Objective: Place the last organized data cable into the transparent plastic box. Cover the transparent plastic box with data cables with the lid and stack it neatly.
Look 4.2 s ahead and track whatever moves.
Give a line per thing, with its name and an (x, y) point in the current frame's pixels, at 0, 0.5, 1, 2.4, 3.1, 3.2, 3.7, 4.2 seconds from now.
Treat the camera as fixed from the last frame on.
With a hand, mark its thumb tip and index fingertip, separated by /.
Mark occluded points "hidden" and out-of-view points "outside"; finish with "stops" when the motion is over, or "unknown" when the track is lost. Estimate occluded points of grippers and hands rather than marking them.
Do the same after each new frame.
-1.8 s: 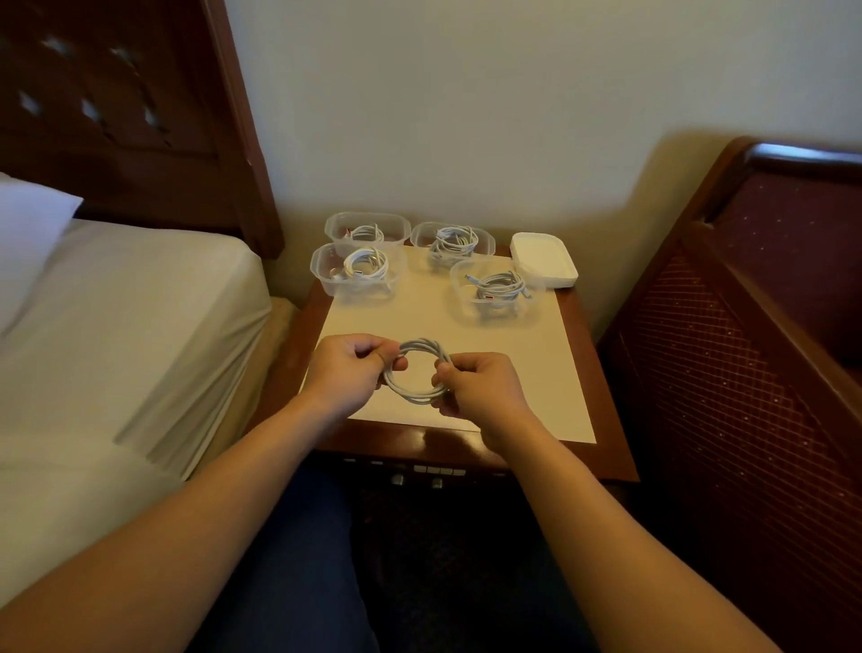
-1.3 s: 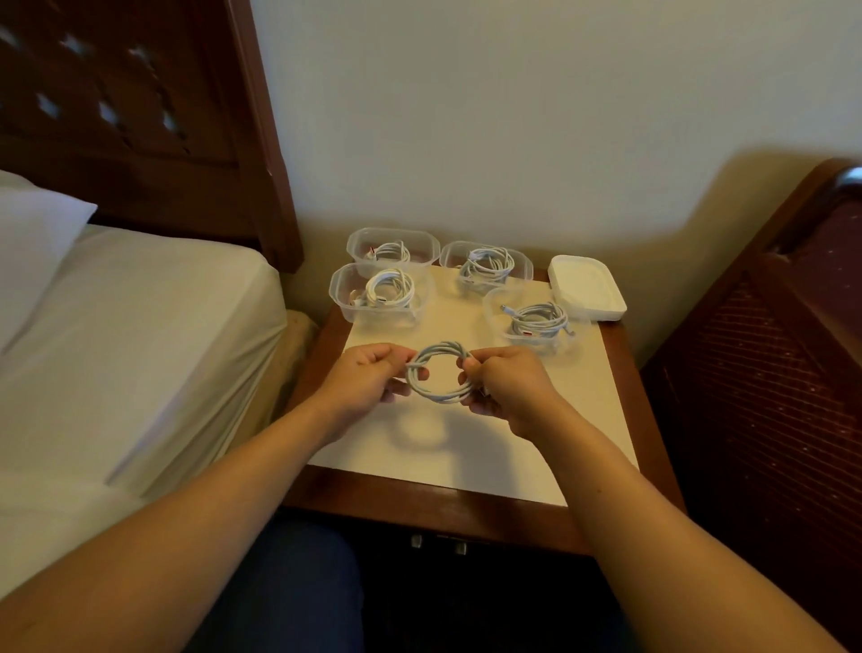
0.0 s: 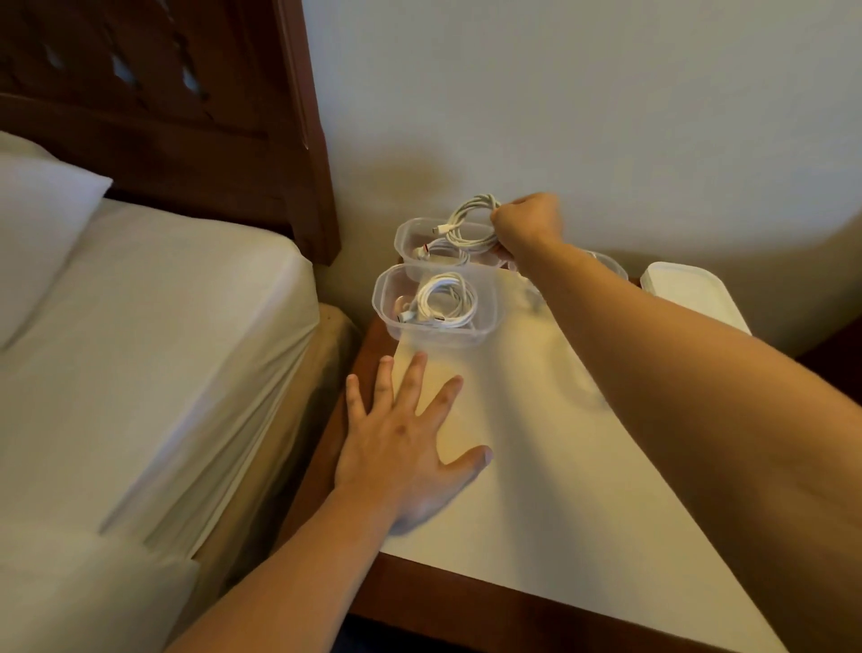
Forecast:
coiled white data cable: (473, 224) (454, 239) (452, 245) (480, 243) stops
transparent plastic box with cables: (634, 359) (634, 359) (634, 359) (634, 359) (606, 390) (599, 401) (598, 477) (596, 516)
white plastic lid: (695, 296) (695, 296) (695, 296) (695, 296) (667, 315) (658, 328) (655, 376) (600, 491)
left hand: (489, 443)/(459, 366) (489, 443)/(458, 363) (491, 440)/(458, 362) (576, 328)/(556, 303) (540, 368)/(544, 334) (533, 382)/(537, 346) (524, 449)/(527, 406) (531, 456)/(539, 442)
right hand: (499, 224)/(496, 234) (481, 230)/(479, 235) (484, 243)/(487, 240) (714, 304)/(720, 296) (633, 333)/(676, 319) (627, 351)/(664, 335) (664, 464)/(657, 354) (646, 601)/(602, 466)

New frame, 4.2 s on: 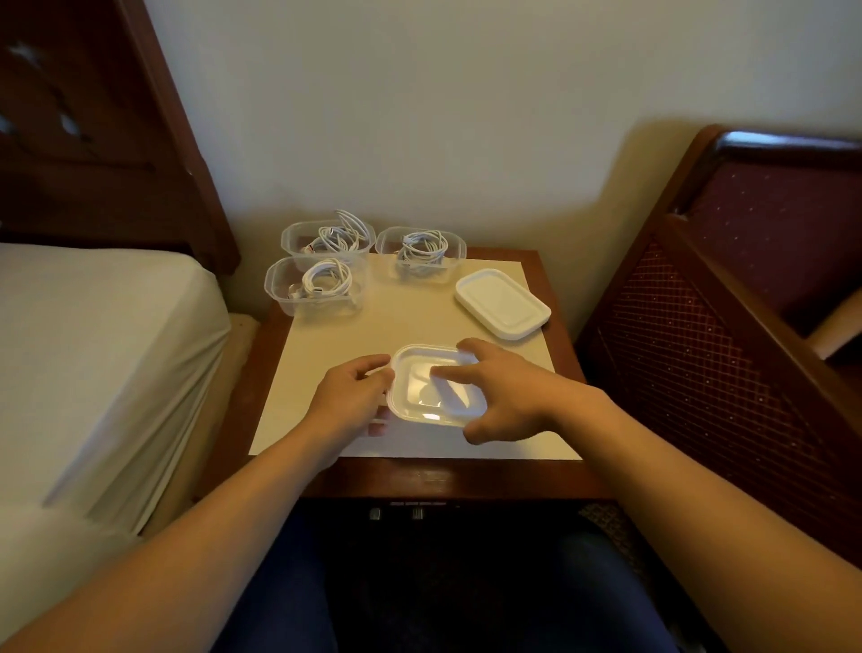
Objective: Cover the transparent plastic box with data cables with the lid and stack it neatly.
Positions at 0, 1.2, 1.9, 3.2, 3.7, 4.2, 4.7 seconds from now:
transparent plastic box with cables: (315, 284) (315, 284) (315, 284) (346, 289) (363, 285) (387, 291) (435, 357)
white plastic lid: (443, 385) (438, 371) stops
white plastic lid: (501, 302) (501, 302) (501, 302) (501, 302) (490, 293) (494, 284) (461, 308)
left hand: (386, 365)/(395, 359) (398, 363)/(394, 333) (396, 356)/(391, 324) (315, 310)/(300, 308) (329, 315)/(317, 309) (348, 307)/(338, 307) (386, 350)/(382, 346)
right hand: (461, 432)/(433, 362) (438, 377)/(448, 330) (439, 374)/(459, 324) (459, 326)/(491, 316) (467, 331)/(497, 307) (469, 313)/(499, 287) (471, 356)/(459, 291)

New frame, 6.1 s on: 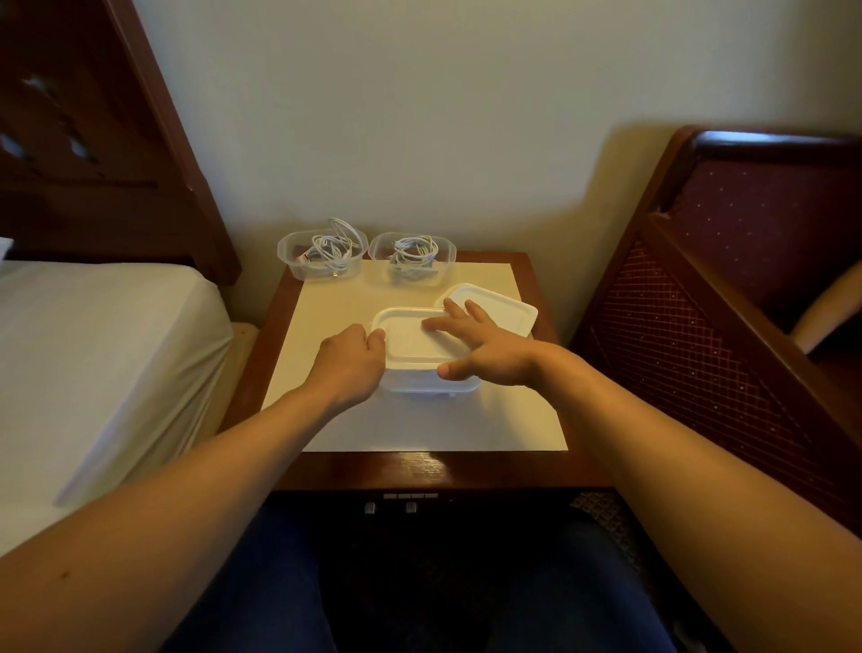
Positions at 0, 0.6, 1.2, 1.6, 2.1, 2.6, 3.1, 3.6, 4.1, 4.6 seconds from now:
transparent plastic box with cables: (412, 256) (412, 256) (412, 256) (412, 256) (412, 256) (412, 256) (416, 267) (410, 302) (426, 348) (431, 351)
white plastic lid: (490, 311) (490, 311) (490, 311) (490, 311) (490, 311) (485, 303) (485, 256) (461, 269) (437, 316) (435, 317)
left hand: (376, 324)/(372, 350) (380, 331)/(371, 302) (370, 334)/(371, 310) (374, 337)/(374, 315) (384, 273)/(383, 266) (381, 256)/(371, 267) (378, 276)/(374, 270) (354, 300)/(350, 295) (362, 332)/(366, 344) (366, 300)/(370, 321)
right hand: (436, 364)/(423, 320) (434, 345)/(426, 313) (434, 351)/(438, 307) (429, 355)/(434, 306) (471, 320)/(478, 304) (468, 328)/(481, 301) (466, 288)/(478, 255) (450, 305)/(455, 258) (430, 352)/(425, 303) (438, 356)/(416, 311)

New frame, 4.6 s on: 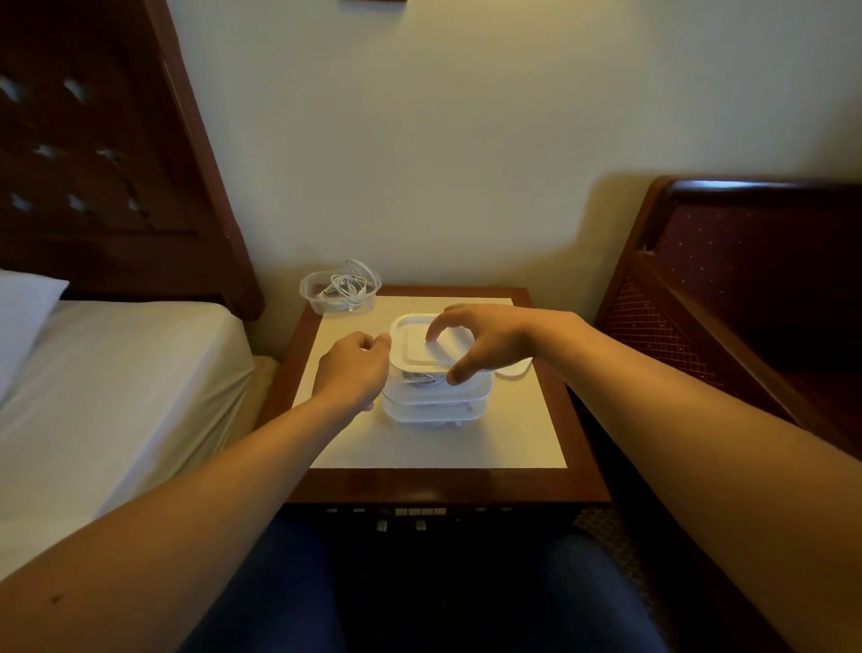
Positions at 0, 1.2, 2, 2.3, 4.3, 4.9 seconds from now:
coiled white data cable: (349, 281) (349, 281) (349, 281) (349, 281) (364, 296) (423, 273)
transparent plastic box with cables: (436, 374) (432, 387) (437, 393) stops
transparent plastic box with cables: (341, 289) (341, 289) (341, 289) (341, 289) (353, 302) (413, 285)
white plastic lid: (439, 342) (433, 357) (430, 358) (427, 357) (439, 362) (439, 362)
white plastic lid: (505, 361) (505, 361) (505, 361) (505, 361) (475, 313) (480, 248)
left hand: (380, 330)/(383, 349) (381, 321)/(381, 349) (388, 319)/(382, 352) (392, 322)/(393, 359) (330, 307)/(320, 314) (363, 286)/(362, 294)
right hand: (443, 378)/(423, 339) (434, 384)/(430, 324) (427, 361)/(434, 321) (426, 359)/(434, 321) (452, 326)/(471, 303) (463, 258)/(466, 219)

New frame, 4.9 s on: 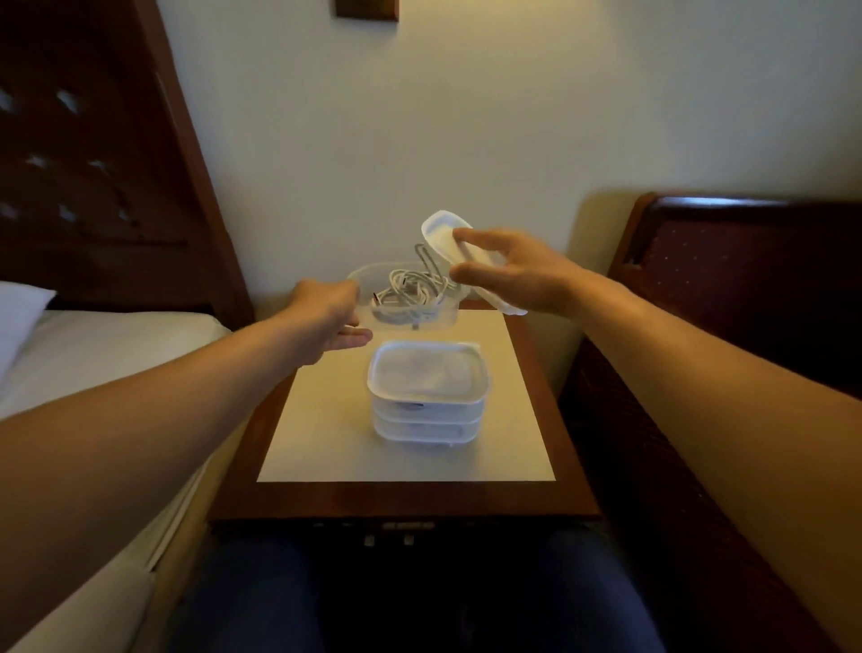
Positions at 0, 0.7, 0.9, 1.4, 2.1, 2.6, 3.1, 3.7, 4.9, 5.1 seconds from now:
transparent plastic box with cables: (403, 296) (432, 360) (431, 365) (429, 368) (430, 369) (430, 367) (433, 372) (433, 380) (427, 383) (427, 375)
white plastic lid: (469, 260) (435, 328) (430, 332) (426, 335) (430, 334) (432, 334) (433, 339) (433, 347) (428, 348) (428, 341)
left hand: (353, 297)/(352, 304) (384, 343)/(384, 349) (373, 363)/(382, 346) (383, 324)/(382, 351) (386, 319)/(385, 297) (384, 313)/(383, 298) (384, 318)/(387, 297) (384, 333)/(379, 308) (385, 332)/(410, 360) (386, 326)/(418, 346)
right hand: (451, 269)/(455, 231) (416, 357)/(411, 308) (416, 361)/(407, 315) (413, 363)/(398, 322) (432, 314)/(426, 296) (478, 315)/(471, 311) (484, 318)/(477, 310) (479, 332)/(477, 317) (477, 330)/(468, 362) (477, 322)/(468, 346)

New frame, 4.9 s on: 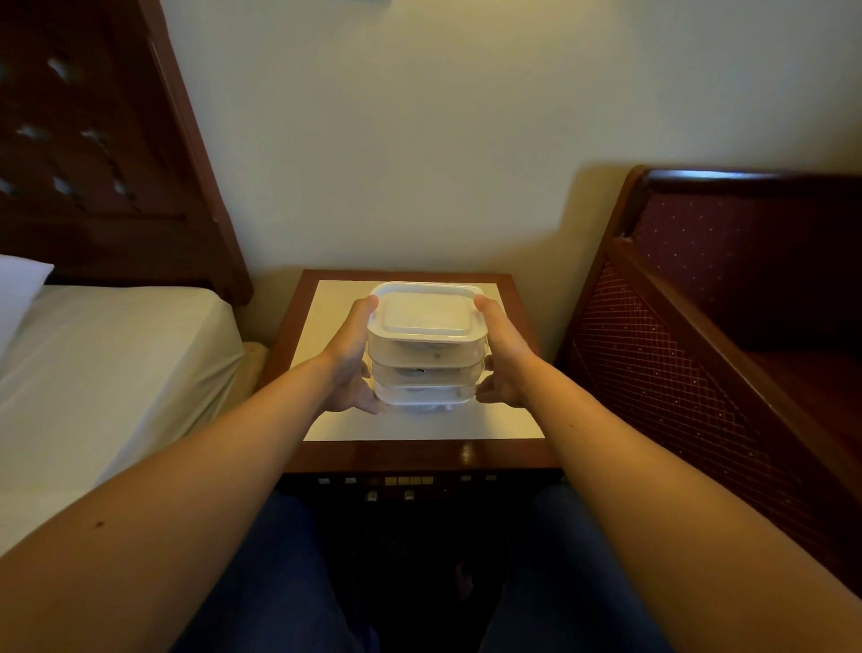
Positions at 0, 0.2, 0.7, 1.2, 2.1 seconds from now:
transparent plastic box with cables: (426, 401) (423, 395) (416, 352) (414, 307) (413, 270)
transparent plastic box with cables: (426, 390) (423, 384) (417, 343) (414, 299) (413, 262)
transparent plastic box with cables: (426, 374) (424, 366) (418, 327) (414, 285) (413, 248)
transparent plastic box with cables: (426, 345) (426, 338) (419, 303) (415, 265) (414, 230)
white plastic lid: (427, 312) (427, 307) (420, 275) (415, 240) (414, 210)
left hand: (386, 297)/(409, 325) (386, 291)/(417, 312) (381, 264)/(414, 284) (382, 235)/(408, 253) (391, 206)/(412, 225)
right hand: (473, 295)/(464, 328) (473, 288)/(464, 313) (460, 262)/(449, 280) (451, 229)/(437, 248) (442, 202)/(429, 225)

